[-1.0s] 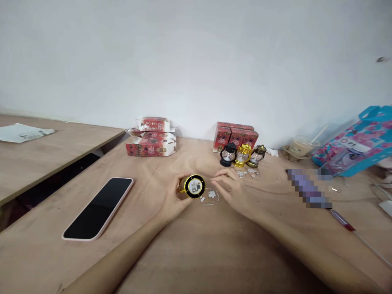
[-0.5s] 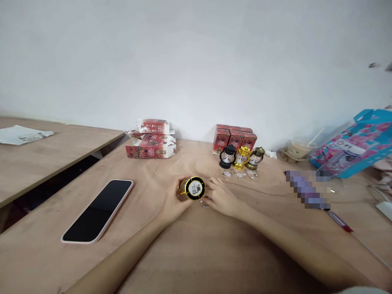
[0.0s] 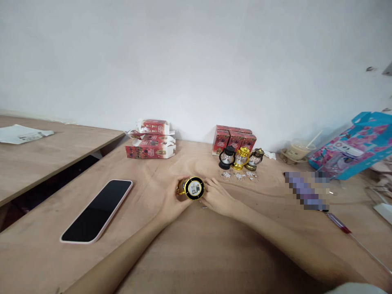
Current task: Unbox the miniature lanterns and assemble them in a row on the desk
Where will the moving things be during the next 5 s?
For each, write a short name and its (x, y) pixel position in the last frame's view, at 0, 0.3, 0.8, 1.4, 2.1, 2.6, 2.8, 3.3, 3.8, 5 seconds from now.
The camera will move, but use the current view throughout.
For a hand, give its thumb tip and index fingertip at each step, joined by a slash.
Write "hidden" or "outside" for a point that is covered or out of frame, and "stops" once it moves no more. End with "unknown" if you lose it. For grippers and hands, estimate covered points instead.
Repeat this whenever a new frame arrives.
right hand: (198, 199)/(198, 197) (210, 175)/(206, 176) (197, 188)/(194, 190) (211, 201)/(209, 196) (208, 199)/(209, 199) (198, 185)/(199, 188) (197, 187)/(195, 189) (199, 190)/(196, 192) (213, 184)/(204, 177) (209, 184)/(207, 183)

